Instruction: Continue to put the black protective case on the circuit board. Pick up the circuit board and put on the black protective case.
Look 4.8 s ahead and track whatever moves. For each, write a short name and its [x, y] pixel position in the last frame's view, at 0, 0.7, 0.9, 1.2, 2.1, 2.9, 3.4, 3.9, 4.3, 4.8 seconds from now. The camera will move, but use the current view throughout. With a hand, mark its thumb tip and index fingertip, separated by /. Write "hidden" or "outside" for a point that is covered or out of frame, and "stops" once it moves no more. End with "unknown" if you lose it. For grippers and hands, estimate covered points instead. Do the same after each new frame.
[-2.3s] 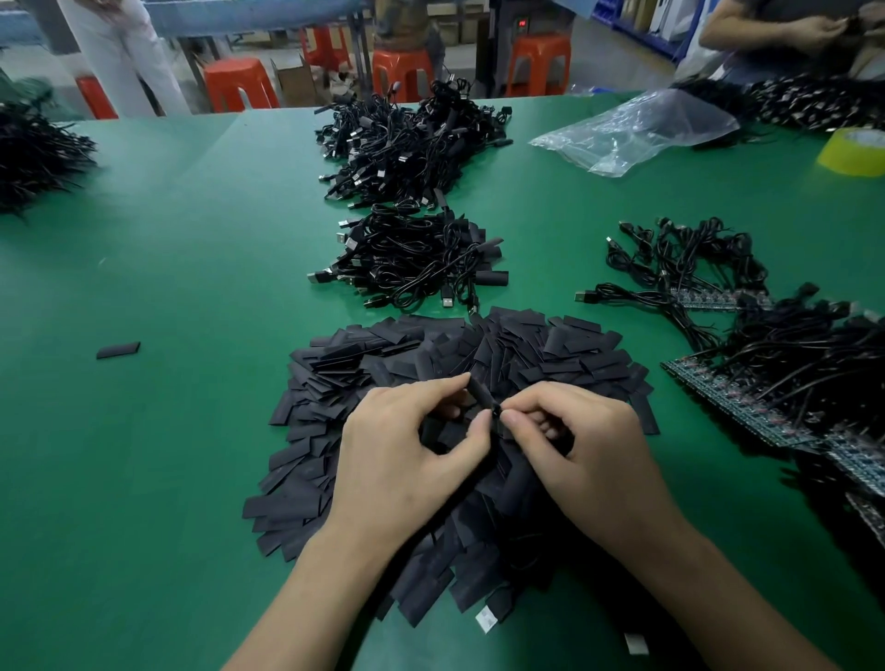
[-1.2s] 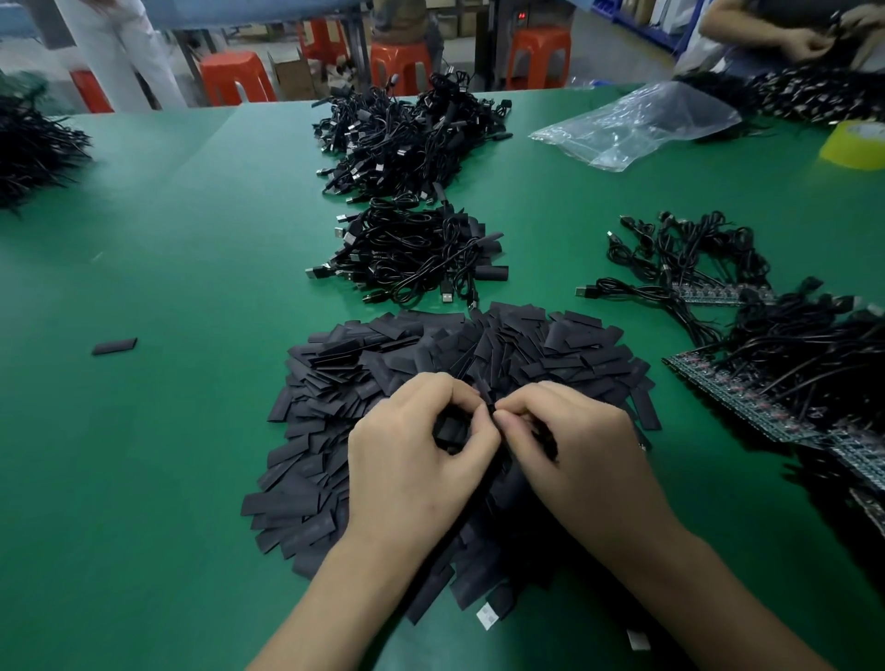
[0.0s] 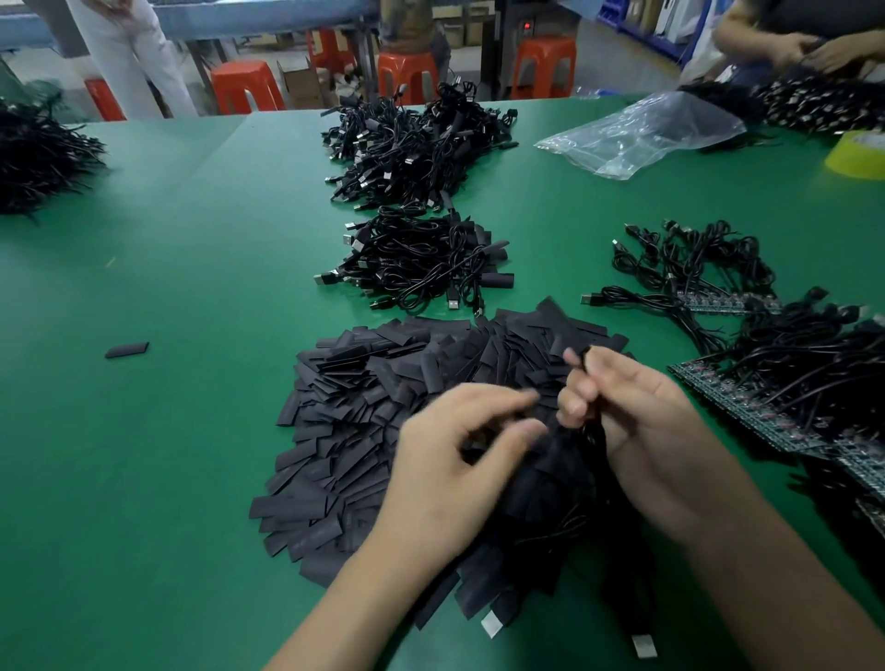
circuit board with black USB cable: [586, 380] [500, 287] [437, 238] hidden hidden hidden hidden hidden hidden hidden
black protective sleeve: [579, 354] [567, 211] hidden hidden hidden hidden hidden hidden hidden hidden
circuit board with black USB cable: [631, 574] [631, 574] [631, 574] [631, 574] [566, 459] [549, 458] [635, 441] [626, 457] [537, 413] [532, 402]
circuit board with black USB cable: [542, 551] [542, 551] [542, 551] [542, 551] [518, 480] [517, 475] [541, 503] [549, 537] stops
left hand: [532, 418]/[534, 391] [483, 310]/[486, 305] [429, 232]/[427, 215] [547, 329]/[533, 311] [544, 409]/[537, 395] [519, 434]/[522, 421] [527, 441]/[520, 428] [496, 405]/[486, 389] [496, 394]/[481, 378] [497, 411]/[492, 385]
right hand: [583, 361]/[564, 361] [663, 327]/[620, 320] [653, 334]/[615, 332] [679, 337]/[642, 340] [557, 392]/[558, 429] [532, 405]/[529, 448] [633, 369]/[605, 415] [571, 392]/[597, 439] [540, 404]/[548, 435] [542, 395]/[533, 425]

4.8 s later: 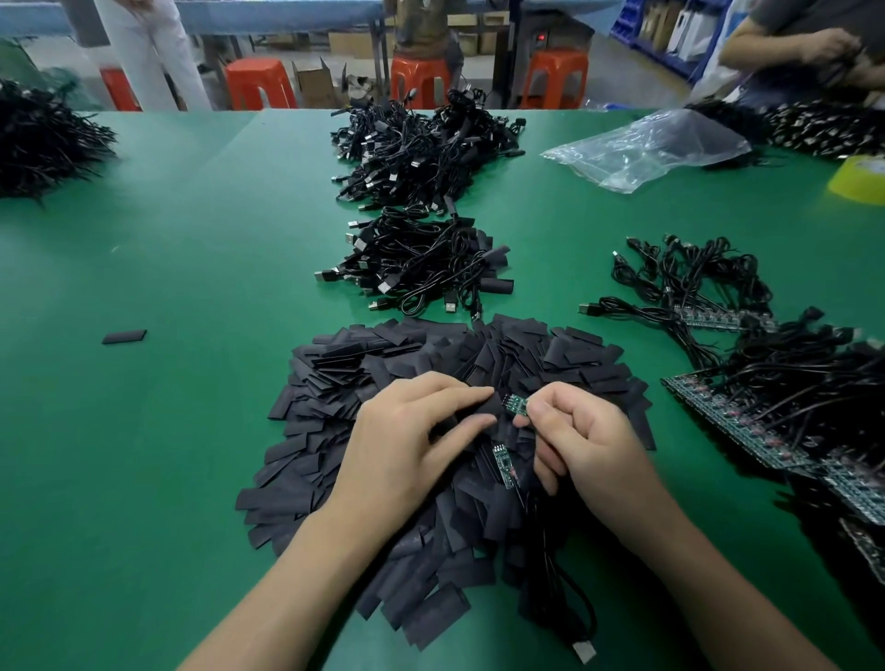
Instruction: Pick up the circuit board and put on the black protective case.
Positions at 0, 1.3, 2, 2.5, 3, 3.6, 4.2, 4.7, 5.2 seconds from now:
circuit board with black USB cable: [523, 407] [519, 428] [518, 418] [517, 433] [515, 431] [515, 436] [514, 432] [522, 426] [520, 420]
black protective sleeve: [491, 407] [496, 429] [488, 419] [496, 435] [494, 432] [496, 436] [494, 427] [500, 405] [496, 401]
left hand: [487, 414]/[484, 388] [485, 428]/[492, 402] [481, 423]/[486, 398] [493, 436]/[497, 412] [489, 435]/[494, 408] [490, 436]/[495, 415] [489, 431]/[492, 398] [474, 405]/[469, 380] [472, 398]/[474, 387]
right hand: [533, 400]/[522, 430] [517, 421]/[525, 442] [519, 425]/[524, 425] [515, 436]/[519, 446] [515, 431]/[517, 450] [516, 436]/[517, 456] [515, 432]/[516, 451] [522, 420]/[521, 447] [518, 417]/[516, 434]

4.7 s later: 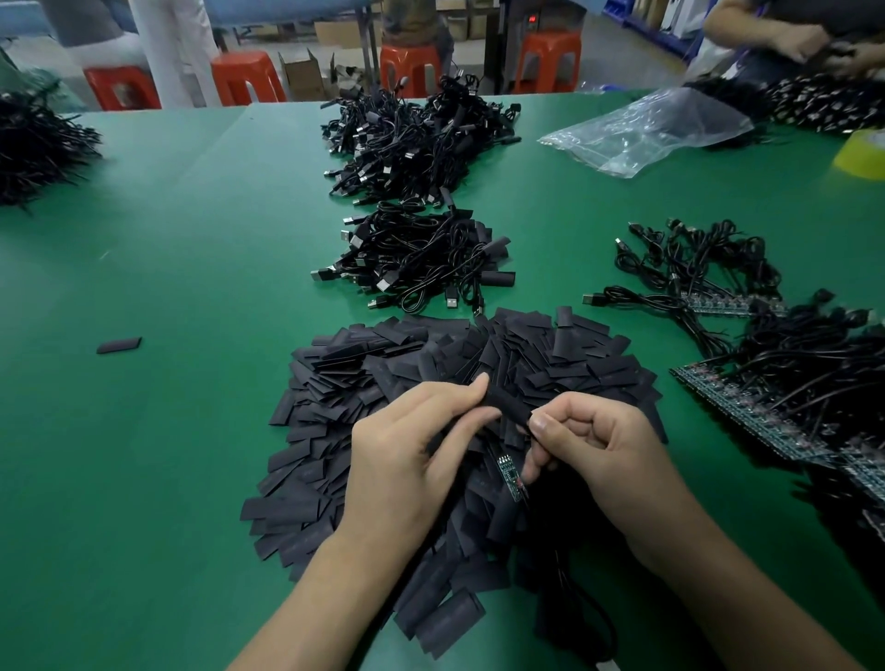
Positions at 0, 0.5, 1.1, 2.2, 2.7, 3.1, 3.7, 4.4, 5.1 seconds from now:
circuit board with black USB cable: [531, 425] [528, 419] [531, 397] [530, 411] [527, 418] [532, 415] [526, 416] [510, 422] [532, 436]
black protective sleeve: [507, 404] [503, 401] [500, 386] [502, 394] [501, 395] [504, 393] [502, 392] [496, 397] [531, 403]
left hand: [481, 406]/[475, 380] [478, 399]/[481, 387] [471, 393]/[473, 376] [474, 392]/[476, 375] [484, 401]/[480, 375] [489, 403]/[482, 358] [503, 405]/[484, 360] [498, 425]/[487, 367] [507, 428]/[516, 381]
right hand: [531, 418]/[531, 446] [527, 416]/[525, 434] [533, 416]/[534, 404] [536, 416]/[520, 403] [528, 421]/[510, 400] [525, 418]/[507, 405] [528, 420]/[510, 399] [518, 427]/[505, 408] [542, 408]/[523, 419]

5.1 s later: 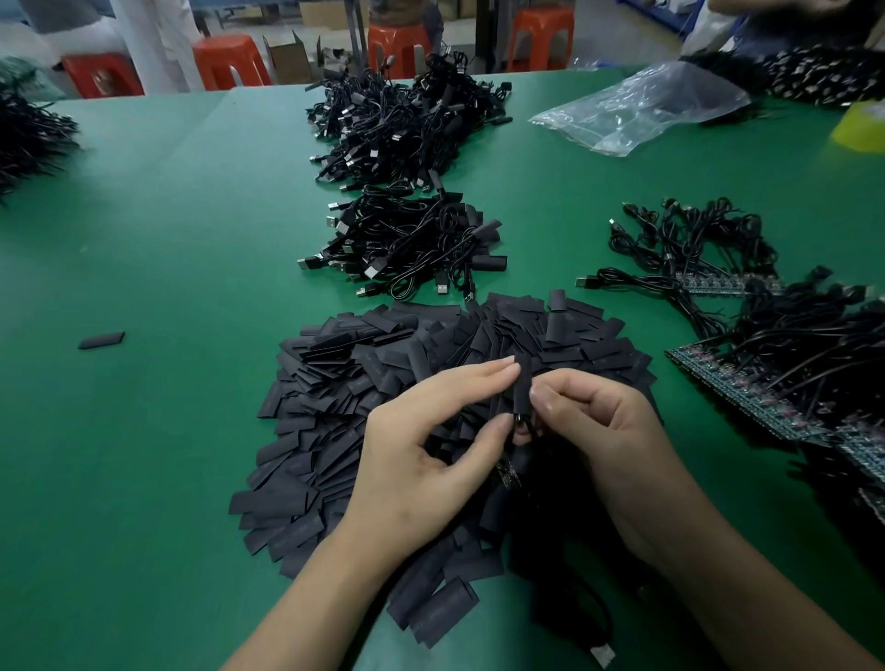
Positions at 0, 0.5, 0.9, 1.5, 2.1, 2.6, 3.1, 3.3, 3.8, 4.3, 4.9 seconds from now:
circuit board with black USB cable: [523, 422] [530, 439] [535, 426] [525, 442] [518, 448] [520, 448] [521, 430] [519, 430] [524, 427] [519, 420] [527, 397]
black protective sleeve: [521, 389] [525, 389] [545, 382] [549, 401] [552, 406] [546, 406] [529, 423] [527, 422] [522, 419] [518, 415] [501, 400]
left hand: [498, 415]/[506, 366] [509, 420]/[506, 382] [522, 415]/[515, 401] [513, 415]/[526, 432] [512, 416]/[525, 427] [516, 416]/[537, 423] [515, 403]/[526, 418] [515, 404]/[522, 423] [513, 416]/[524, 416] [507, 411]/[523, 396] [478, 405]/[489, 384]
right hand: [532, 394]/[514, 405] [532, 405]/[537, 410] [537, 399]/[559, 396] [532, 418]/[525, 392] [536, 427]/[531, 392] [524, 436]/[529, 407] [508, 430]/[510, 404] [507, 428]/[509, 407] [511, 427]/[511, 406] [509, 425]/[512, 393] [528, 404]/[529, 404]

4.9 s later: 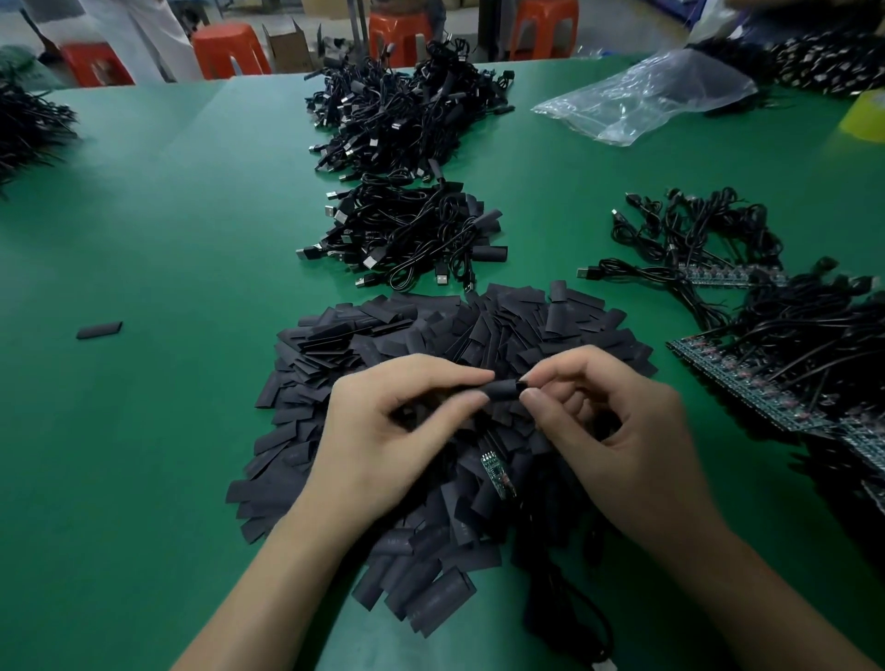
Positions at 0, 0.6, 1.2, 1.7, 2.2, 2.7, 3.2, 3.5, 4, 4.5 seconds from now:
circuit board with black USB cable: [526, 387] [521, 400] [515, 400] [516, 401] [523, 399] [519, 408] [521, 411] [521, 417] [523, 411] [519, 428]
black protective sleeve: [499, 390] [503, 402] [503, 403] [505, 403] [504, 403] [491, 408] [488, 410] [487, 415] [490, 408] [491, 428]
left hand: [476, 395]/[487, 374] [486, 401]/[485, 379] [484, 405]/[483, 374] [487, 404]/[486, 378] [485, 399]/[504, 405] [486, 409]/[501, 402] [494, 408]/[509, 400] [498, 415]/[505, 403] [497, 406]/[499, 382] [499, 428]/[510, 413]
right hand: [526, 394]/[528, 394] [522, 400]/[525, 406] [517, 401]/[516, 407] [521, 407]/[518, 408] [527, 392]/[526, 394] [527, 405]/[515, 395] [525, 410]/[507, 396] [523, 418]/[509, 404] [523, 413]/[512, 399] [524, 427]/[510, 419]

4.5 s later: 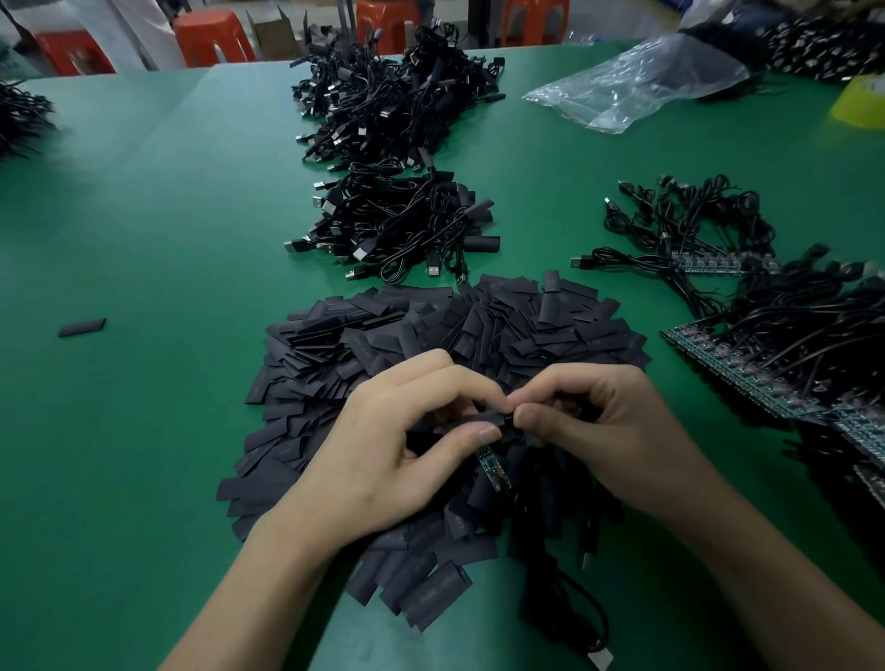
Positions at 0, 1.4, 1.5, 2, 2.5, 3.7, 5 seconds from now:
circuit board with black USB cable: [513, 419] [505, 439] [502, 437] [513, 421] [521, 410] [516, 415] [511, 401]
black protective sleeve: [485, 421] [493, 432] [492, 432] [489, 396] [498, 383] [500, 379] [481, 401]
left hand: [493, 420]/[504, 405] [487, 418]/[494, 418] [486, 419]/[493, 422] [502, 413]/[483, 368] [515, 406]/[483, 356] [512, 407]/[485, 350] [486, 407]/[487, 375]
right hand: [518, 419]/[504, 411] [509, 432]/[505, 426] [506, 430]/[503, 427] [522, 413]/[521, 414] [529, 391]/[527, 396] [510, 391]/[500, 389] [514, 402]/[510, 435]

